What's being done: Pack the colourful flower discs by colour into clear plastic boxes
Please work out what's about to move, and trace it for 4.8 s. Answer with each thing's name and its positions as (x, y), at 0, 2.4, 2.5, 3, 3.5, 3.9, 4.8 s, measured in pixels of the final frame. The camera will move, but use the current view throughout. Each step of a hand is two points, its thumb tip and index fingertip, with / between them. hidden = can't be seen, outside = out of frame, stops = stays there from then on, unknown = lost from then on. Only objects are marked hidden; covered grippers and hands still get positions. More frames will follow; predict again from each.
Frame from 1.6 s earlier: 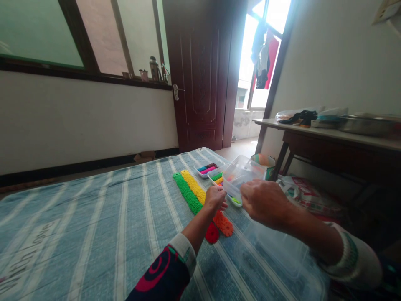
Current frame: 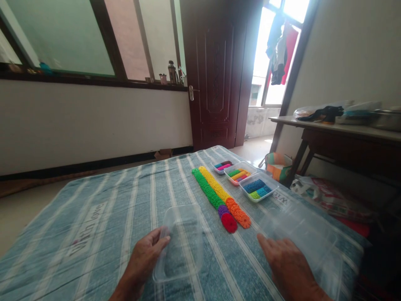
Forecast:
clear plastic box: (180, 244) (166, 230) (165, 231) (169, 225) (169, 225) (169, 225) (179, 234)
left hand: (170, 234)/(171, 228) (156, 224)/(155, 218) (155, 223)/(152, 217) (207, 239)/(210, 232) (178, 219)/(178, 214) (150, 231)/(147, 222) (154, 232)/(149, 232)
right hand: (276, 251)/(258, 241) (234, 228)/(229, 219) (234, 230)/(229, 219) (234, 229)/(227, 215) (234, 229)/(228, 217) (235, 225)/(231, 223) (224, 232)/(231, 232)

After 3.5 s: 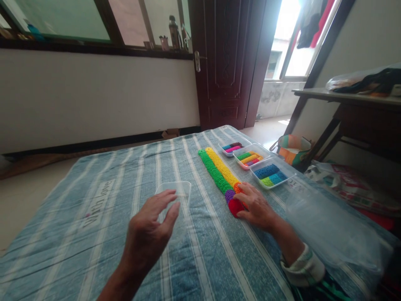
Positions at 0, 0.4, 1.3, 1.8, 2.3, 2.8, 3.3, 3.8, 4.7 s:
clear plastic box: (170, 209) (170, 209) (181, 219) (190, 222) (191, 222) (195, 224) stops
stack of red flower discs: (236, 207) (236, 210) (232, 215) (224, 217) (225, 206) (179, 226) (182, 234) (180, 241) (172, 245)
left hand: (179, 205)/(179, 199) (150, 213)/(148, 203) (155, 214)/(151, 212) (158, 213)/(161, 217) (164, 239)/(153, 258) (164, 219)/(166, 216) (169, 229)/(177, 217) (173, 230)/(178, 220) (174, 244)/(176, 222)
right hand: (240, 213)/(234, 202) (241, 211)/(237, 209) (230, 217)/(237, 218) (225, 220)/(231, 220) (228, 206)/(230, 208) (185, 223)/(185, 225) (187, 235)/(185, 236) (187, 237)/(181, 247) (180, 240)/(170, 242)

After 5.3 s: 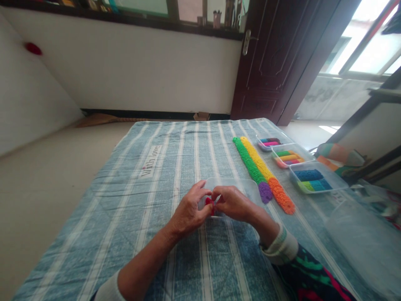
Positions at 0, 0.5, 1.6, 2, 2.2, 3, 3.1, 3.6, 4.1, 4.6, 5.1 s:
stack of purple flower discs: (265, 192) hidden (264, 188) (264, 189) (265, 191) (237, 201) (228, 205) (218, 205) stops
left hand: (210, 205)/(214, 196) (212, 202)/(213, 201) (212, 200)/(211, 200) (212, 200)/(211, 201) (212, 201)/(211, 201) (212, 203)/(213, 204) (212, 203)/(213, 205) (211, 204)/(215, 204) (211, 203)/(211, 202) stops
right hand: (214, 207)/(212, 206) (238, 186)/(235, 185) (264, 195)/(261, 186) (265, 194)/(263, 185) (269, 193)/(266, 189) (237, 205)/(238, 202) (228, 210)/(227, 206) (223, 209)/(214, 209) (223, 203)/(212, 200) (224, 205)/(213, 204) (222, 208)/(213, 208)

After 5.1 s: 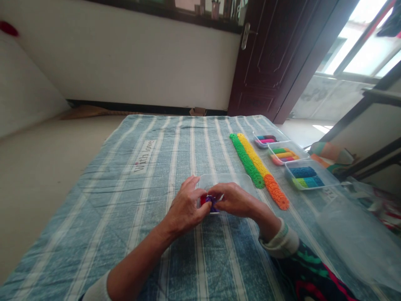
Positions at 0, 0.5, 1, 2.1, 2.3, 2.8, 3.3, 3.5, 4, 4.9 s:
stack of green flower discs: (259, 181) (259, 181) (259, 181) (259, 181) (259, 181) (262, 175) (262, 174) (261, 174) (261, 173) (224, 202)
left hand: (207, 203)/(207, 199) (206, 196)/(208, 194) (218, 218)/(220, 203) (213, 208)/(218, 207) (213, 209)/(217, 206) (213, 209)/(216, 207) (213, 208)/(217, 207) (212, 209)/(217, 207) (212, 208)/(217, 206) (211, 211)/(220, 204)
right hand: (218, 205)/(208, 205) (219, 204)/(209, 201) (217, 203)/(209, 200) (264, 175)/(255, 167) (262, 181)/(253, 171) (259, 181)/(253, 172) (259, 181)/(254, 171) (259, 180)/(254, 172) (261, 178)/(254, 173) (225, 209)/(222, 204)

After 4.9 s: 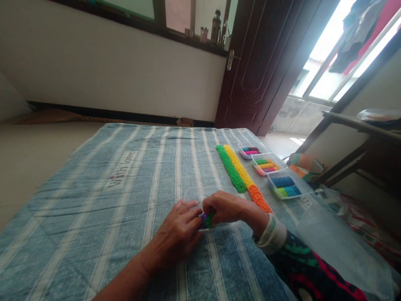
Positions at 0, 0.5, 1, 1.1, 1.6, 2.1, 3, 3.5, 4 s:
stack of green flower discs: (209, 220) (204, 219) (206, 217) (207, 217) (204, 218) (200, 221) stops
left hand: (196, 229)/(207, 221) (194, 226)/(206, 218) (193, 224)/(203, 219) (194, 225)/(203, 221) (198, 228)/(205, 216) (197, 227)/(203, 209) (199, 225)/(207, 214) (197, 226)/(204, 216) (196, 225)/(204, 216)
right hand: (212, 226)/(209, 220) (207, 225)/(198, 215) (207, 224)/(202, 215) (208, 225)/(205, 218) (206, 224)/(203, 222) (204, 221)/(199, 217) (203, 213)/(195, 207) (240, 181)/(234, 177) (242, 187)/(237, 181)

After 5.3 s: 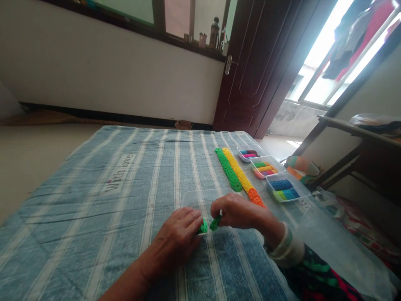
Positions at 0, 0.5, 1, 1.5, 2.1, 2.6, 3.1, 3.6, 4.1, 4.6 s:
stack of green flower discs: (215, 223) (207, 223) (207, 225) (209, 224) (209, 222) (210, 220) (209, 217) (210, 221) stops
right hand: (220, 222)/(217, 222) (212, 221)/(201, 220) (214, 227)/(202, 221) (214, 227)/(205, 223) (209, 222)/(201, 212) (211, 221)/(204, 218) (209, 221)/(203, 217) (217, 213)/(208, 205) (239, 187)/(233, 179) (239, 186)/(233, 182)

